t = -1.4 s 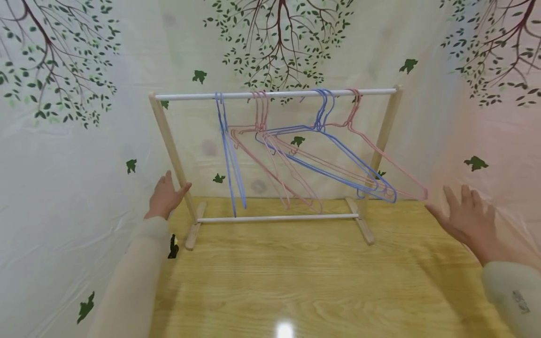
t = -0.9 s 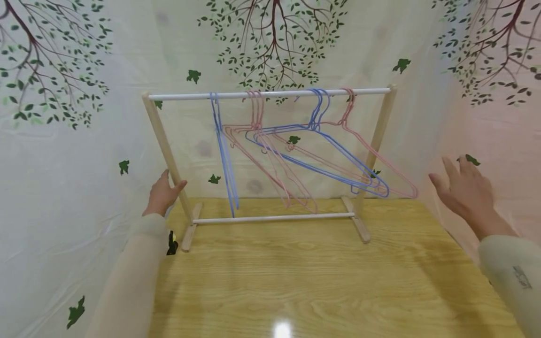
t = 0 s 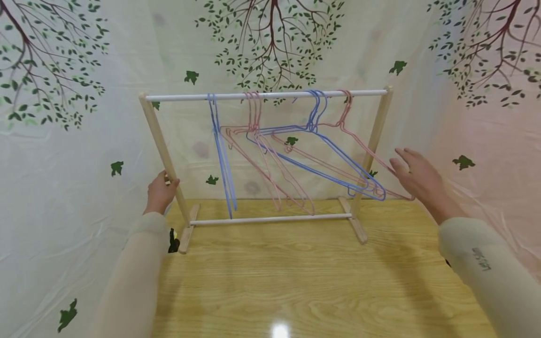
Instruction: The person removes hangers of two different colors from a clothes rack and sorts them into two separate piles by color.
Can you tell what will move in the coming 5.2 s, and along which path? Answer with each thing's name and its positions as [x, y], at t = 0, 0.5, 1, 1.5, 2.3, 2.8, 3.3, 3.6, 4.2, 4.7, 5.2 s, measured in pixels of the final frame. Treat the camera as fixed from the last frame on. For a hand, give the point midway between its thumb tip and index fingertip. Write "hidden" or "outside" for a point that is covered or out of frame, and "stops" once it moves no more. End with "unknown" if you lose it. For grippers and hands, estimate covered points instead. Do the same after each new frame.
pink wire hanger: [347, 151] [347, 151] [346, 152] [343, 153] [348, 146] [358, 151] [374, 163] [385, 167] [405, 174] [416, 178] [442, 184]
right hand: [395, 153] [383, 162] [382, 165] [377, 166] [385, 161] [401, 169] [413, 185] [423, 196] [442, 211] [452, 219] [477, 232]

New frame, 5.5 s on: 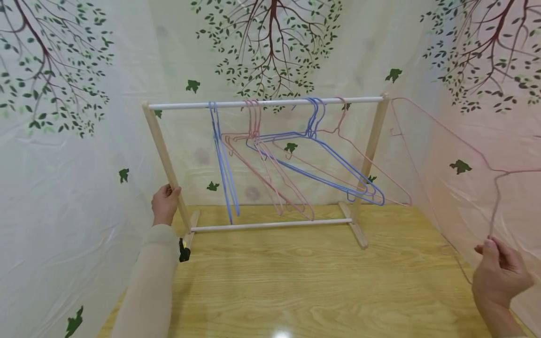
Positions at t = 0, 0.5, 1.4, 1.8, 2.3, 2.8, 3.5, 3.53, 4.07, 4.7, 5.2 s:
pink wire hanger: [459, 186] [437, 195] [401, 229] [405, 237] [410, 253] stops
right hand: [489, 237] [468, 237] [430, 253] [439, 260] [449, 263] [443, 236] [420, 169] [417, 168] [383, 159] [376, 163] [375, 166]

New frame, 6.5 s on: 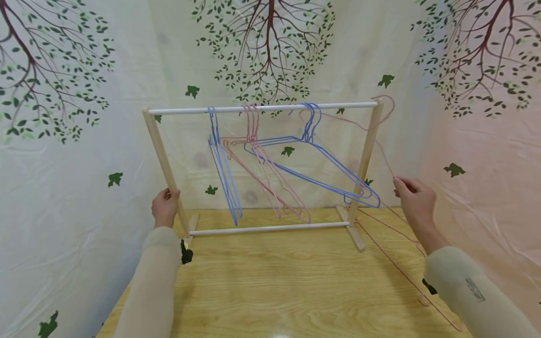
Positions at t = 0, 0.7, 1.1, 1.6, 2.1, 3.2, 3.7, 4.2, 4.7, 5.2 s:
pink wire hanger: [359, 158] [377, 166] [387, 172] [394, 177] [408, 180] [450, 185] [449, 189] [423, 209] [400, 227] [399, 236]
right hand: [393, 178] [408, 195] [419, 205] [428, 213] [442, 218] [481, 232] [479, 233] [454, 243] [429, 255] [427, 258]

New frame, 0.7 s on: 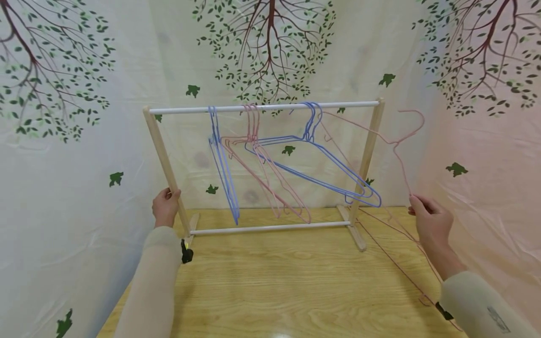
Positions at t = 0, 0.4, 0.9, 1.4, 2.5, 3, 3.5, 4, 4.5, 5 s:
pink wire hanger: [378, 166] [388, 172] [395, 177] [410, 179] [451, 185] [450, 189] [424, 209] [400, 227] [400, 236] [405, 242]
right hand: [410, 195] [421, 205] [430, 213] [444, 219] [484, 233] [481, 233] [456, 243] [431, 256] [429, 258] [438, 261]

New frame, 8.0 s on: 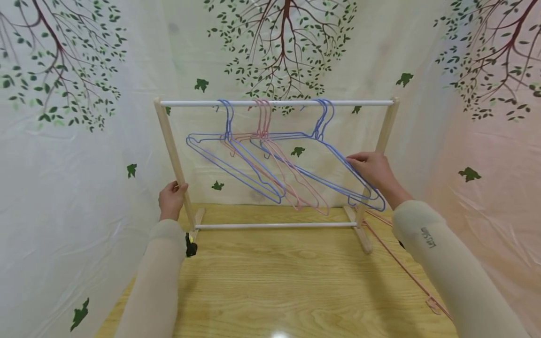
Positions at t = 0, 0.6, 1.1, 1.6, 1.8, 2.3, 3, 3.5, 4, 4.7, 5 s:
blue wire hanger: [323, 163] [326, 161] [341, 155] [367, 156] [379, 160] [391, 182] [398, 213] [391, 235] [387, 251] [366, 277] [354, 276]
right hand: [347, 159] [353, 157] [369, 156] [402, 164] [413, 170] [428, 196] [430, 226] [423, 250] [423, 272] [407, 291] [395, 289]

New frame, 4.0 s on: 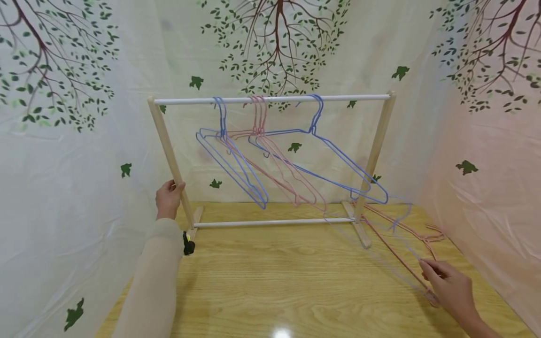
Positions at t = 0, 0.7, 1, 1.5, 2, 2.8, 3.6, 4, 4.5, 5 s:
blue wire hanger: [385, 244] [365, 270] [354, 269] [339, 273] stops
right hand: [421, 263] [406, 283] [394, 281] [374, 277] [371, 275] [382, 258] [406, 183] [378, 162] [350, 156] [348, 157]

